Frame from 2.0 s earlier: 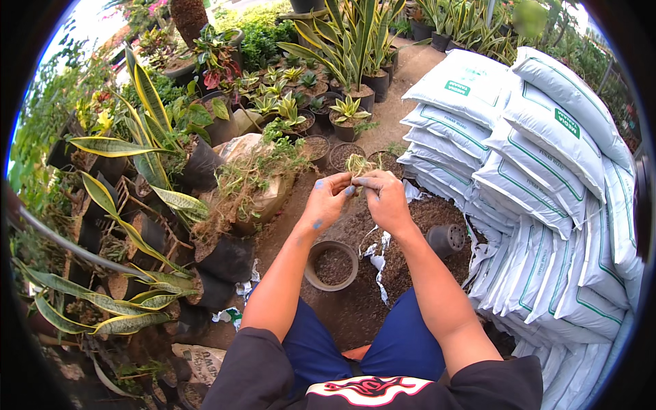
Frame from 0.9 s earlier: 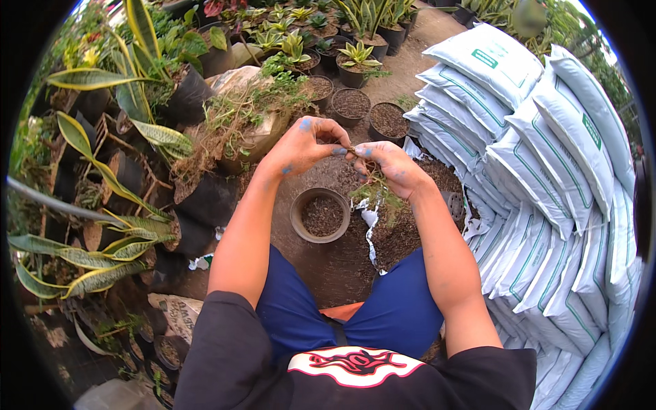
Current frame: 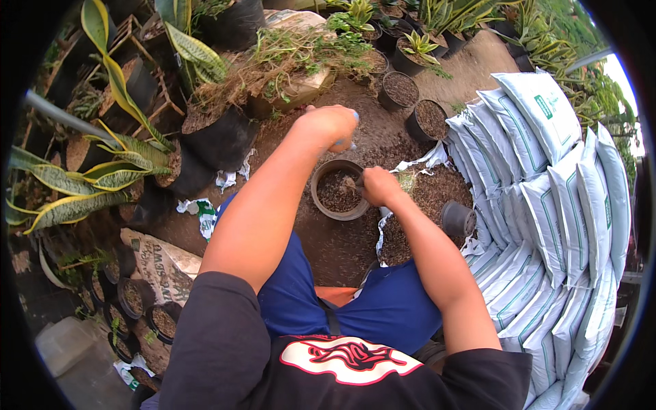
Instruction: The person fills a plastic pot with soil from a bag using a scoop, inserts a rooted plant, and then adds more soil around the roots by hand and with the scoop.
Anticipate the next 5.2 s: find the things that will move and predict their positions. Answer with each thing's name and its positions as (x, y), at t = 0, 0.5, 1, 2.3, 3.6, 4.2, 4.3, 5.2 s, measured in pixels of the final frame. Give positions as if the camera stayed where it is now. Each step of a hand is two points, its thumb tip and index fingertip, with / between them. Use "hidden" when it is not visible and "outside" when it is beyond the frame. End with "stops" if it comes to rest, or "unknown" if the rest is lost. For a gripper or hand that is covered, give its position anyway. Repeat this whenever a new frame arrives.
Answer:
small rooted green plant: (398, 182) (389, 191) (366, 221) (360, 211) stops
small dark gray plastic scoop pot: (458, 220) (458, 220) (458, 220) (458, 220) (466, 222) (437, 260) (433, 260) (438, 243)
left hand: (345, 150)/(347, 127) (341, 151)/(348, 140) (329, 151)/(340, 142) (359, 170)/(362, 154) (406, 211)/(418, 195) (410, 214)/(407, 190) (415, 216)/(410, 193) (448, 227)/(445, 217)
right hand: (364, 187)/(366, 186) (354, 186)/(353, 184) (340, 199)/(340, 196) (368, 193)/(362, 173) (450, 224)/(478, 218) (440, 253)/(454, 263) (432, 254)/(442, 259) (446, 243)/(444, 235)

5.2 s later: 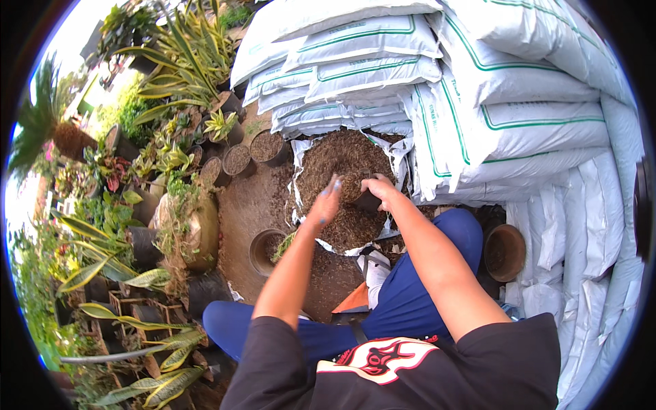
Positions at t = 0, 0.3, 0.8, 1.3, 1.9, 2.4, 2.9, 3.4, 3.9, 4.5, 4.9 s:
small rooted green plant: (284, 247) (284, 247) (298, 244) (302, 243) (276, 253) (273, 261) (283, 267) (279, 262) (282, 260) (275, 265) (275, 265)
small dark gray plastic scoop pot: (362, 193) (365, 176) (314, 164) (256, 189) (252, 216) (266, 232) (260, 235) (261, 233) (258, 235) (255, 237) (256, 222)
left hand: (339, 182)/(340, 176) (287, 223)/(286, 202) (292, 264)/(285, 236) (303, 261)/(299, 231) (275, 264)/(273, 257) (275, 273)/(275, 264) (287, 278)/(293, 269) (294, 272)/(273, 259) (304, 281)/(296, 260) (284, 274)/(278, 262) (272, 261)/(271, 244)
right hand: (361, 186)/(364, 180) (375, 168)/(374, 167) (328, 152)/(336, 156) (275, 177)/(282, 176) (266, 214)/(274, 194) (277, 228)/(281, 206) (273, 229)/(272, 209) (278, 229)/(272, 208) (276, 231)/(269, 210) (273, 232)/(266, 210) (270, 216)/(271, 197)

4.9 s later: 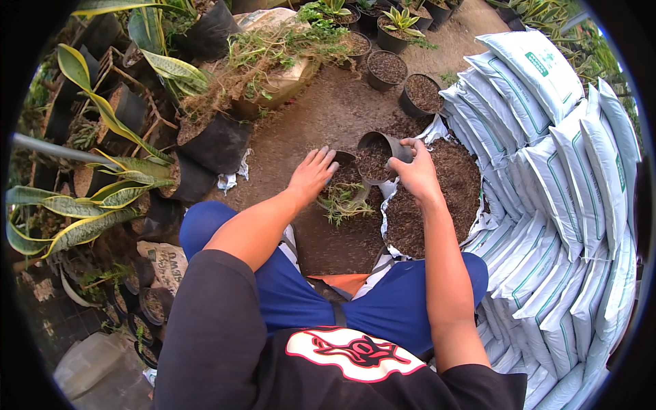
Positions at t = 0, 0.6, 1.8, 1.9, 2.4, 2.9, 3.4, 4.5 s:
small rooted green plant: (343, 203) (343, 203) (321, 165) (318, 164) (325, 161) (324, 165) (335, 164) (331, 187)
round brown plastic pot: (339, 180) (339, 180) (341, 167) (339, 165) (344, 167) (342, 169) (344, 168) (346, 174)
small dark gray plastic scoop pot: (382, 158) (422, 148) (368, 170) (370, 166) (378, 158) (377, 160) (382, 154) (375, 154)
left hand: (319, 180)/(334, 165) (330, 194)/(329, 195) (321, 180)/(310, 175) (325, 182)/(313, 179) (333, 173)/(328, 169) (322, 186)/(320, 181) (324, 170)/(328, 163) (328, 178)/(324, 171)
right hand: (389, 162)/(401, 145) (432, 158)/(443, 139) (368, 180)/(389, 159) (365, 178)/(386, 157) (372, 173)/(393, 152) (373, 176)/(392, 155) (376, 175)/(395, 154) (372, 180)/(386, 160)

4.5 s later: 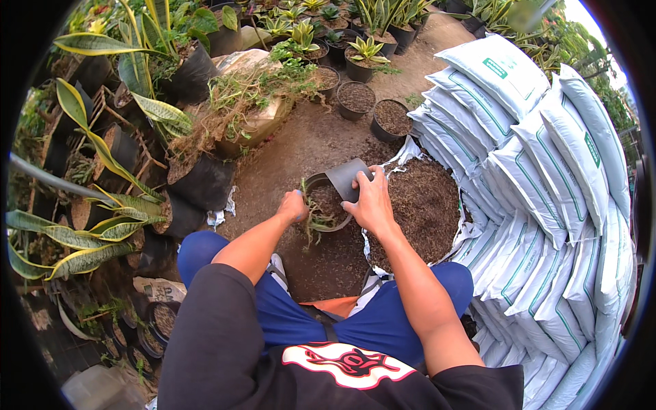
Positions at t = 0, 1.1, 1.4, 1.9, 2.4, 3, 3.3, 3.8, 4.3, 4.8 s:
small rooted green plant: (312, 216) (323, 226) (330, 235) (324, 228) (324, 228) (324, 228) (324, 228) (324, 228) (324, 214) (322, 228)
round brown plastic pot: (326, 203) (337, 212) (338, 215) (337, 214) (337, 214) (337, 214) (337, 214) (337, 214) (339, 213) (327, 208)
small dark gray plastic scoop pot: (348, 180) (380, 175) (419, 188) (434, 247) (405, 271) (402, 250) (402, 240) (406, 237) (429, 231) (410, 209)
left hand: (309, 209)/(306, 202) (319, 203)/(330, 189) (350, 215)/(361, 204) (384, 244)/(388, 226) (385, 246)/(387, 232) (380, 248)/(385, 230) (385, 240)/(389, 217) (382, 243)/(391, 225) (328, 202)/(330, 189) (300, 215)/(294, 211)
right hand: (349, 205)/(359, 185) (372, 201)/(388, 181) (410, 209)/(429, 196) (439, 255)/(449, 255) (425, 259)/(414, 269) (421, 242)/(409, 254) (423, 234)/(409, 248) (428, 229)/(415, 240) (440, 232)/(436, 233) (424, 217)/(427, 212)

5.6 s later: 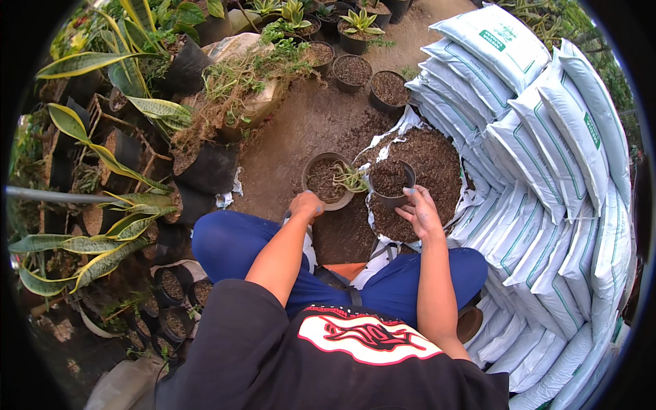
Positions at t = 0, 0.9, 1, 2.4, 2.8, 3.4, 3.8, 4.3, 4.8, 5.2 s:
small rooted green plant: (348, 178) (351, 173) (351, 174) (347, 199) (341, 208) (336, 200) (334, 191) (337, 192) (332, 169) (329, 180)
small dark gray plastic scoop pot: (392, 182) (377, 195) (376, 196) (374, 177) (364, 178) (369, 180) (366, 175) (364, 175) (367, 169) (362, 172)
left hand: (318, 207)/(313, 205) (342, 184)/(327, 162) (343, 182)/(327, 163) (330, 209)/(340, 198) (325, 207)/(329, 196) (309, 191)/(304, 179) (317, 204)/(322, 206) (310, 192)/(306, 188) (321, 196)/(322, 192) (328, 201)/(333, 203)
right hand: (406, 190)/(411, 186) (387, 202)/(395, 197) (386, 202)/(395, 198) (378, 190)/(396, 179) (362, 194)/(381, 175) (366, 197)/(384, 182) (361, 196)/(377, 183) (361, 200)/(376, 189) stops

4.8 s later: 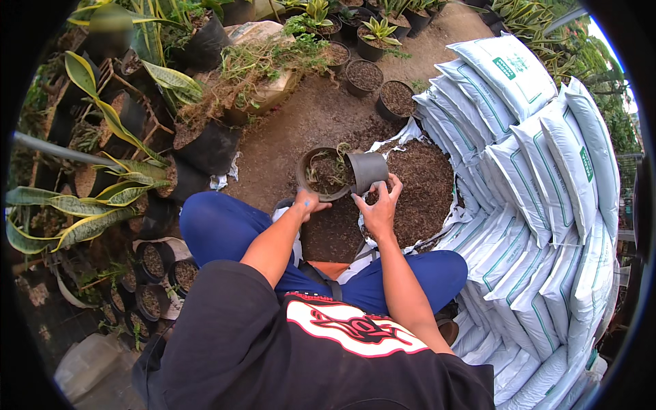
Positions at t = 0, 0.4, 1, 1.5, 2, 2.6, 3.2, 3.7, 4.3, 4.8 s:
small rooted green plant: (332, 167) (328, 177) (338, 153) (336, 166) (343, 188) (346, 191) (345, 175) (339, 172) (338, 164) (345, 165)
round brown plastic pot: (325, 173) (333, 181) (329, 173) (333, 178) (335, 185) (329, 184) (331, 186) (323, 184) (335, 185) (339, 183)
small dark gray plastic scoop pot: (367, 172) (362, 173) (362, 174) (365, 170) (386, 169) (383, 178) (384, 177) (390, 178) (442, 216) (425, 246)
left hand: (316, 192)/(317, 189) (322, 198)/(326, 201) (319, 196)/(327, 197) (314, 192)/(316, 194) (323, 186)/(321, 168) (334, 201)/(333, 168) (331, 185)/(331, 171) (305, 174)/(306, 181) (313, 174)/(308, 172) (369, 202)/(375, 194)
right hand: (358, 197)/(375, 191) (357, 198)/(372, 191) (355, 201)/(371, 193) (357, 196)/(374, 189) (375, 184)/(391, 186) (375, 189)/(391, 191) (374, 187)/(390, 191) (380, 187)/(396, 192) (430, 217)/(448, 225) (421, 240)/(440, 251)

